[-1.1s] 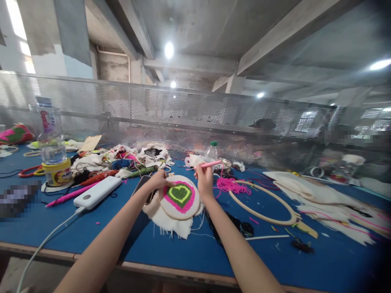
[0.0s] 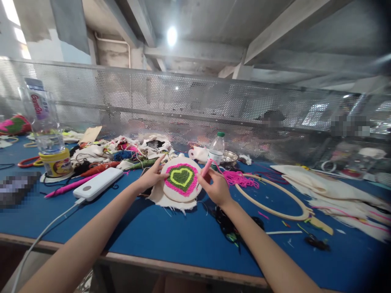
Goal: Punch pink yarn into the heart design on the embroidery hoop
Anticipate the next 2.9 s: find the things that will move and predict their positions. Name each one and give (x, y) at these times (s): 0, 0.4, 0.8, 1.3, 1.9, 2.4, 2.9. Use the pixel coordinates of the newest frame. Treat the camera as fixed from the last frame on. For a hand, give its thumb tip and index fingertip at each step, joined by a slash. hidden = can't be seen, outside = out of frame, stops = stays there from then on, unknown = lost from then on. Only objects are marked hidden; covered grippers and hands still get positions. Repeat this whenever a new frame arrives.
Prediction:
pink punch needle with pink yarn: (206, 169) (212, 172) (213, 177) (213, 170) stops
left hand: (170, 174)/(168, 157) (169, 167)/(171, 162) (168, 165)/(170, 160) (165, 162)/(167, 161) (168, 163)/(170, 159) stops
right hand: (198, 176)/(200, 179) (203, 171)/(202, 170) (205, 171)/(200, 167) (204, 172)/(202, 172) (205, 171)/(203, 169) (203, 173)/(202, 172) (203, 171)/(204, 173)

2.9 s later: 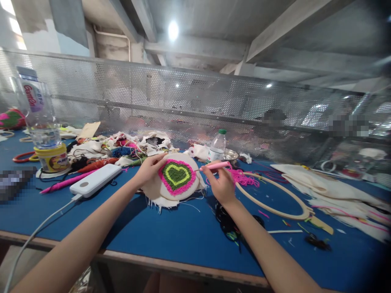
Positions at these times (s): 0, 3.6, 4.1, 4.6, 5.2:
embroidery hoop with heart design on white fabric: (178, 177) hidden hidden (184, 185) (166, 182)
pink punch needle with pink yarn: (216, 166) (199, 172) (199, 172) (212, 167) (194, 171)
right hand: (204, 168)/(205, 170) (187, 172)/(191, 178) (188, 172)/(190, 178) (200, 166)/(201, 171) (186, 178)/(186, 179)

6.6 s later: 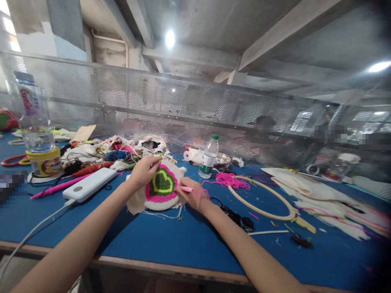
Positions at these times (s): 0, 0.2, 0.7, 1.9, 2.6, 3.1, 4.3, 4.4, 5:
pink punch needle with pink yarn: (185, 189) (185, 187) (193, 177) (194, 173) (195, 174) (195, 174) (197, 173) (196, 173) (193, 175)
right hand: (176, 188)/(182, 193) (174, 187)/(178, 189) (183, 181)/(183, 183) (183, 179)/(183, 179) (185, 178)/(184, 178) (183, 179)/(183, 178) (184, 177)/(185, 179) (184, 178)/(184, 179) (181, 180)/(181, 181)

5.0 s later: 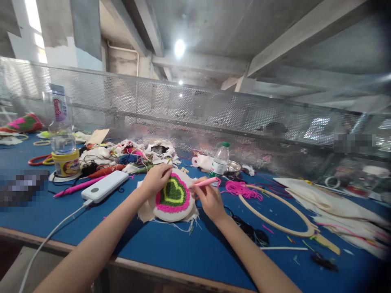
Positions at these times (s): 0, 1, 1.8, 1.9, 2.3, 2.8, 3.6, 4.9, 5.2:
embroidery hoop with heart design on white fabric: (173, 195) (172, 196) (184, 187) (180, 186) (171, 186) (176, 186) stops
pink punch needle with pink yarn: (205, 182) (198, 190) (204, 185) (204, 185) (194, 191) (202, 182) (195, 189) (203, 184) (206, 181)
left hand: (172, 170)/(176, 172) (173, 171)/(176, 172) (173, 173)/(175, 180) (168, 168)/(169, 179) (163, 168)/(161, 176) (167, 165)/(162, 175) stops
right hand: (193, 187)/(192, 188) (187, 190)/(188, 196) (198, 184)/(197, 190) (195, 185)/(197, 193) (187, 193)/(185, 196) (192, 185)/(191, 189) (189, 190)/(188, 193) (193, 186)/(193, 189) (195, 184)/(195, 185)

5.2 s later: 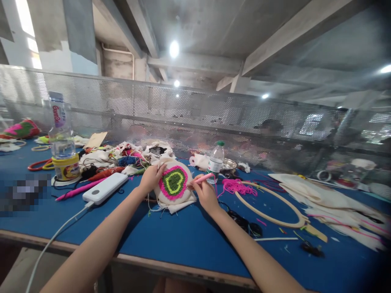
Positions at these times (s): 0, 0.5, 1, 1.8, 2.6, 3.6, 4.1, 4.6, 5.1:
embroidery hoop with heart design on white fabric: (174, 183) (174, 183) (173, 184) (171, 187) (183, 199) stops
pink punch needle with pink yarn: (202, 179) (204, 178) (191, 189) (194, 185) (192, 182) stops
pink punch needle with black yarn: hidden hidden hidden (106, 184) (106, 184) (120, 182) (122, 182) (126, 179) (126, 180)
left hand: (166, 165)/(162, 175) (167, 166)/(162, 176) (168, 165)/(164, 174) (161, 170)/(158, 178) (170, 187)/(168, 188) (128, 181)/(129, 183) (131, 180)/(133, 181) (134, 180)/(137, 179) (135, 182)/(137, 179)
right hand: (192, 182)/(192, 184) (194, 180)/(194, 183) (183, 189)/(186, 192) (187, 185)/(187, 188) (194, 187)/(201, 198) (195, 193)/(200, 197) stops

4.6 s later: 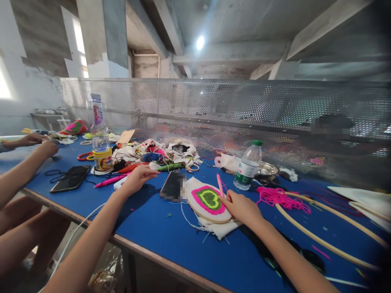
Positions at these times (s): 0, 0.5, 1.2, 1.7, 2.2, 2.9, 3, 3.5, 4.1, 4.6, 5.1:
pink punch needle with black yarn: (150, 174) (150, 175) (214, 190) (188, 172) (191, 180) (187, 188) (187, 189) (184, 195) (200, 199) (200, 190) (205, 191)
left hand: (157, 175)/(160, 174) (158, 177)/(160, 175) (223, 190)/(226, 196) (188, 150)/(193, 151) (182, 151)/(186, 152) (198, 177)/(200, 176) (203, 183)/(204, 178) (204, 183)/(206, 181) (207, 182)/(215, 167) (201, 175)/(207, 164) (205, 168)/(206, 169)
right hand: (221, 197)/(229, 204) (221, 197)/(228, 205) (221, 197)/(229, 205) (210, 196)/(210, 191) (190, 188)/(190, 194) (209, 185)/(208, 191) (208, 186)/(205, 190) (221, 181)/(223, 178) (246, 197)/(242, 194) (238, 173)/(239, 170) (216, 174)/(216, 180)

